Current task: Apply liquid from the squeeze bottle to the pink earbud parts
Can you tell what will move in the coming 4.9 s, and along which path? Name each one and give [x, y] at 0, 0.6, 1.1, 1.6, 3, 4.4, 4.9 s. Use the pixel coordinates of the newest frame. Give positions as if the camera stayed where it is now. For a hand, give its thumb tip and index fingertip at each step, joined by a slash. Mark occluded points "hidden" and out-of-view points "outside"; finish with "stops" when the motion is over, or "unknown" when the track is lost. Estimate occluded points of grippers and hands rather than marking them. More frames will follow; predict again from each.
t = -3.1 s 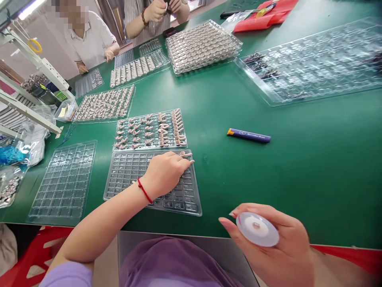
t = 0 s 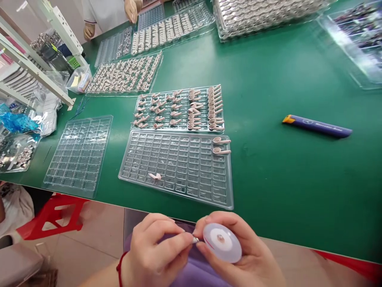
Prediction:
translucent squeeze bottle: [223, 242] [226, 247] [227, 245] [230, 249] [226, 246] [232, 252] [232, 250]
pink earbud shell: [195, 240] [196, 245] [195, 244] [196, 246] [196, 249] stops
left hand: [184, 242]/[196, 240] [188, 248]/[196, 245] [191, 249]/[196, 245] [190, 249]/[196, 245] [190, 251]/[196, 249] [202, 260]/[203, 253] [200, 256]/[204, 252]
right hand: [199, 241]/[205, 228] [201, 243]/[209, 233] [201, 242]/[208, 229] [205, 243]/[211, 232] [200, 243]/[208, 234] [207, 247]/[212, 234] [206, 246]/[211, 234]

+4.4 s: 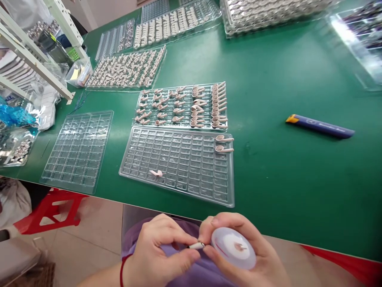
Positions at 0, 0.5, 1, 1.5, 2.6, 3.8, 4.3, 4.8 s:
translucent squeeze bottle: [233, 248] [234, 247] [233, 244] [226, 233] [217, 243] [195, 246] [193, 244] [193, 243]
pink earbud shell: [196, 246] [197, 246] [197, 244] [169, 208] [168, 205] [176, 225] [176, 222] [176, 221]
left hand: [203, 256]/[204, 249] [201, 252]/[204, 248] [202, 254]/[203, 247] [165, 212]/[172, 210] [162, 207]/[169, 204] [181, 224]/[177, 230] [182, 220]/[179, 229] [180, 221]/[179, 228]
right hand: [208, 243]/[213, 230] [207, 242]/[213, 231] [207, 241]/[212, 230] [215, 237]/[223, 215] [209, 240]/[203, 222] [201, 229]/[188, 229] [199, 227]/[187, 228] [199, 226]/[186, 227]

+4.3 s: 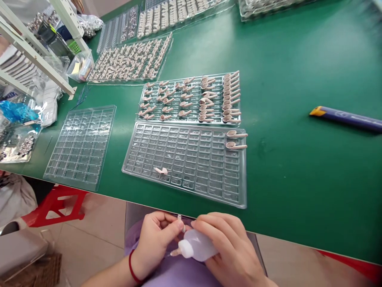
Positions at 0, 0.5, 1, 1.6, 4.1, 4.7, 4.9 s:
translucent squeeze bottle: [199, 245] [199, 244] [201, 246] [219, 266] [283, 228] [235, 244] [234, 246]
pink earbud shell: [181, 222] [181, 220] [181, 222] [189, 233] [236, 158] stops
pink earbud shell: [161, 171] [161, 171] [161, 171] [161, 171] [176, 196] [171, 204] [173, 204]
left hand: [187, 220]/[183, 229] [185, 220]/[183, 227] [185, 225]/[185, 228] [184, 237]/[189, 233] [176, 205]/[174, 201] [166, 206]/[173, 203] [167, 206]/[173, 203]
right hand: [205, 227]/[192, 228] [206, 227]/[192, 227] [205, 229]/[194, 229] [207, 236]/[205, 240] [252, 223]/[266, 204] [220, 241]/[224, 218] [220, 244]/[221, 223]

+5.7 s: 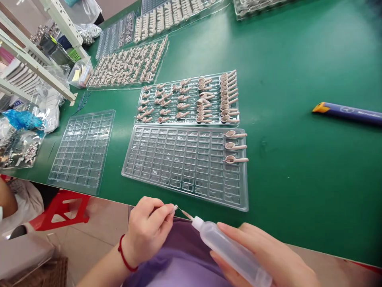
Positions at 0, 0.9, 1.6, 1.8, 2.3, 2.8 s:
translucent squeeze bottle: [233, 252] [207, 255] [205, 251] [205, 251] [215, 265] [229, 267]
pink earbud shell: [175, 208] [184, 229] [185, 227] [186, 227] [188, 231] [190, 233]
left hand: [168, 209]/[175, 207] [189, 230]/[187, 235] [191, 225]/[190, 233] [190, 224]/[190, 231] [195, 242]/[190, 238] [200, 246]/[195, 243]
right hand: [221, 248]/[217, 226] [207, 236]/[196, 231] [211, 233]/[196, 232] [209, 232]/[196, 231] [207, 238]/[202, 241] [211, 239]/[213, 242]

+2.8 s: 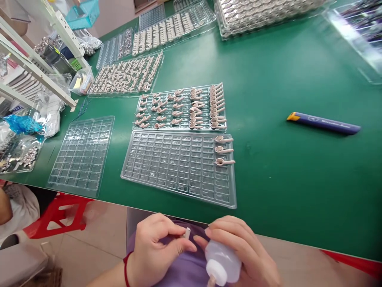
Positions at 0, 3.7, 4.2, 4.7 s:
translucent squeeze bottle: [223, 262] [354, 162] stops
pink earbud shell: [187, 234] [205, 168] stops
clear tray full of pink earbud parts: [180, 109] [180, 109] [168, 105] [189, 98]
left hand: [195, 242]/[191, 240] [111, 103]/[113, 98] [114, 103]/[124, 110] [135, 92]/[142, 100]
right hand: [205, 236]/[207, 238] [207, 102]/[209, 99] [210, 99]/[210, 96] [240, 84]/[240, 83]

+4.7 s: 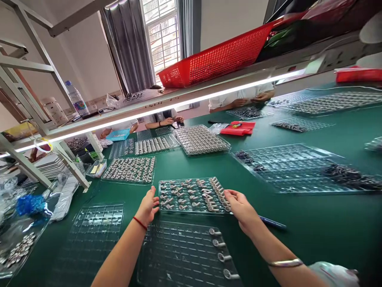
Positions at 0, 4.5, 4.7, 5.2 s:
pink earbud shell: [218, 244] [212, 202] [211, 203] [205, 199]
pink earbud shell: [224, 257] [216, 209] [215, 211] [210, 206]
pink earbud shell: [230, 275] [221, 220] [221, 222] [217, 214]
clear tray full of pink earbud parts: [192, 196] [185, 173] stops
mostly empty clear grid tray: [184, 255] [192, 218] [192, 222] [190, 218]
left hand: [153, 186]/[156, 190] [157, 232]/[152, 229] [153, 231]/[152, 233] [158, 241]/[155, 239]
right hand: [222, 190]/[222, 188] [233, 283]/[220, 275] [165, 250]/[164, 241] [167, 245]/[166, 239]

